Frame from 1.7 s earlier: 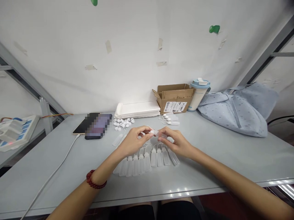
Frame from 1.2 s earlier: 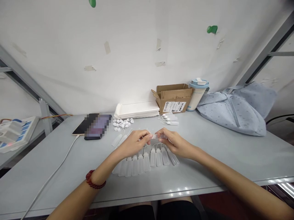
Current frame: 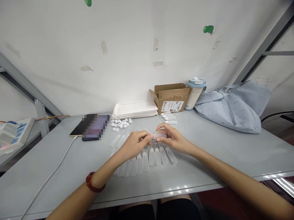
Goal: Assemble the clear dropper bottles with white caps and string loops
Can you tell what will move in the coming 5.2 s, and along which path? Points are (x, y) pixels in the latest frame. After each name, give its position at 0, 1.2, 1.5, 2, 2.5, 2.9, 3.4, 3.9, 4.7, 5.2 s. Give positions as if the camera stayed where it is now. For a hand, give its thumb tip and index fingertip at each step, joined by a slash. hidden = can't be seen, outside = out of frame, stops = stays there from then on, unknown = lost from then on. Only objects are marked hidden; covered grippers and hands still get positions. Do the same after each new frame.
clear dropper bottle with loop: (159, 136) (158, 133) (157, 133) (157, 134) (157, 134) (157, 133) (157, 133) (158, 135) (173, 123) (174, 123)
small white cap: (152, 136) (151, 134) (151, 134) (151, 135) (152, 136) (152, 135) (152, 135) (153, 136) (168, 124) (169, 123)
left hand: (153, 135)/(152, 145) (153, 132)/(152, 144) (153, 136)/(152, 143) (153, 132)/(153, 146) (154, 137)/(151, 144) (153, 133)/(153, 144) (154, 136)/(150, 146) (155, 140)/(151, 142) (115, 128)/(118, 127) (116, 130)/(120, 129)
right hand: (157, 138)/(158, 133) (158, 135)/(157, 132) (159, 133)/(159, 135) (159, 134)/(156, 131) (159, 131)/(157, 135) (159, 132)/(155, 133) (159, 132)/(157, 135) (158, 131)/(165, 139) (174, 123)/(174, 125) (175, 124)/(177, 123)

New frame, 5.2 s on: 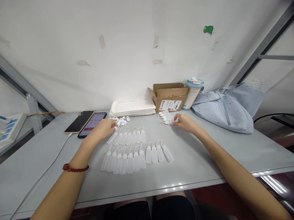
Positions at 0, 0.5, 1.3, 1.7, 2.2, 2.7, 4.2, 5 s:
clear dropper bottle with loop: (143, 137) (143, 137) (153, 127) (155, 125) (151, 129) (153, 133) (154, 132) (155, 132)
small white cap: (116, 127) (118, 125) (129, 124) (138, 126) (142, 125) (146, 130) (147, 131) (147, 132)
left hand: (113, 128)/(117, 127) (116, 127)/(118, 127) (130, 125)/(129, 125) (139, 127)/(138, 129) (143, 127)/(143, 125) (147, 130)/(147, 130) (149, 134)/(148, 132) (149, 134)/(148, 132)
right hand: (172, 123)/(175, 122) (153, 139)/(148, 134) (153, 134)/(150, 133) (156, 130)/(153, 130) (157, 139)/(154, 141) (157, 136)/(159, 137) (157, 128)/(155, 132) (157, 127)/(155, 132)

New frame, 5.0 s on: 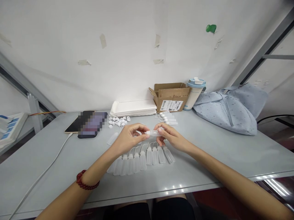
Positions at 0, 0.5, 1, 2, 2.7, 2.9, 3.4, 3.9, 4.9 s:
left hand: (149, 135)/(149, 132) (150, 133)/(149, 133) (151, 133)/(149, 139) (150, 132)/(148, 141) (150, 132)/(148, 141) (151, 134)/(150, 138) (150, 132)/(148, 143) (151, 135)/(151, 139) (150, 133)/(148, 142)

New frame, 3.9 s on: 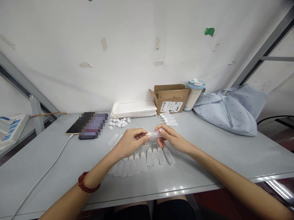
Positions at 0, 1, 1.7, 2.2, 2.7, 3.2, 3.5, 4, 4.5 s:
clear dropper bottle with loop: (156, 134) (155, 134) (155, 134) (156, 135) (156, 134) (157, 134) (162, 124) (171, 126) (172, 127)
small white cap: (149, 134) (149, 135) (150, 136) (150, 136) (150, 136) (151, 136) (156, 124) (165, 126) (166, 127)
left hand: (151, 136)/(151, 140) (151, 134)/(148, 143) (151, 135)/(149, 145) (151, 138)/(149, 143) (151, 133)/(149, 145) (151, 138)/(150, 142) (133, 126)/(134, 127) (113, 128)/(116, 128) (115, 130)/(119, 130)
right hand: (159, 129)/(157, 134) (156, 133)/(155, 134) (158, 131)/(155, 134) (157, 132)/(158, 140) (157, 132)/(154, 133) (157, 132)/(157, 139) (163, 124)/(163, 129) (170, 127)/(170, 125) (174, 128)/(170, 126)

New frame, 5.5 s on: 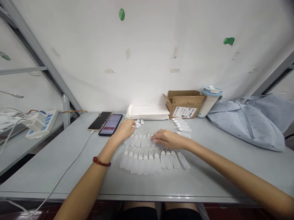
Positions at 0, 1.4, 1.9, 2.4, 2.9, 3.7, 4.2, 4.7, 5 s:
clear dropper bottle with loop: (153, 141) (160, 135) (161, 134) (162, 135) (164, 135) (166, 134) stops
small white cap: (134, 126) (158, 132) (159, 132) (160, 133) (161, 134) (162, 134) stops
left hand: (133, 127)/(136, 127) (158, 133)/(159, 131) (160, 134)/(159, 132) (160, 133)/(160, 135) (160, 132)/(158, 139) (162, 136)/(161, 141) (163, 135)/(161, 142) (163, 133)/(159, 143) (163, 137)/(160, 142)
right hand: (155, 140)/(151, 143) (166, 140)/(159, 142) (164, 135)/(163, 137) (164, 134)/(165, 136) (164, 133)/(166, 134) (165, 132)/(165, 135) (165, 133)/(166, 134) (164, 133)/(163, 136) (166, 132)/(167, 138)

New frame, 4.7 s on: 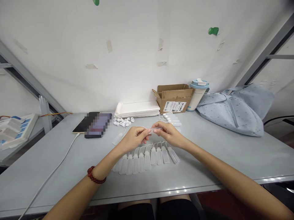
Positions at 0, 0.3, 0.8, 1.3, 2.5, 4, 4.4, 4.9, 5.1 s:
clear dropper bottle with loop: (155, 130) (156, 131) (164, 125) (177, 131) hidden (180, 131) stops
small white cap: (150, 131) (151, 133) (158, 125) (171, 131) hidden (173, 130) (173, 130) hidden hidden
clear dropper bottle with loop: (138, 140) (138, 140) (138, 140) (138, 140) (138, 140) (143, 133) (145, 132) (150, 130) (150, 131)
small white cap: hidden hidden hidden hidden (129, 123) hidden hidden (143, 133) (143, 134)
left hand: (152, 130)/(148, 140) (152, 134)/(150, 139) (144, 128)/(143, 127) (137, 125)/(138, 118) (130, 125)/(132, 127) (142, 134)/(138, 139) (144, 134)/(140, 136) (146, 133)/(143, 135) (146, 134)/(144, 136)
right hand: (153, 130)/(152, 132) (154, 128)/(157, 134) (162, 123)/(162, 125) (177, 133)/(175, 130) (162, 130)/(161, 130) (147, 136)/(142, 129) (149, 133)/(144, 131) (151, 131)/(147, 130) (151, 132)/(146, 133)

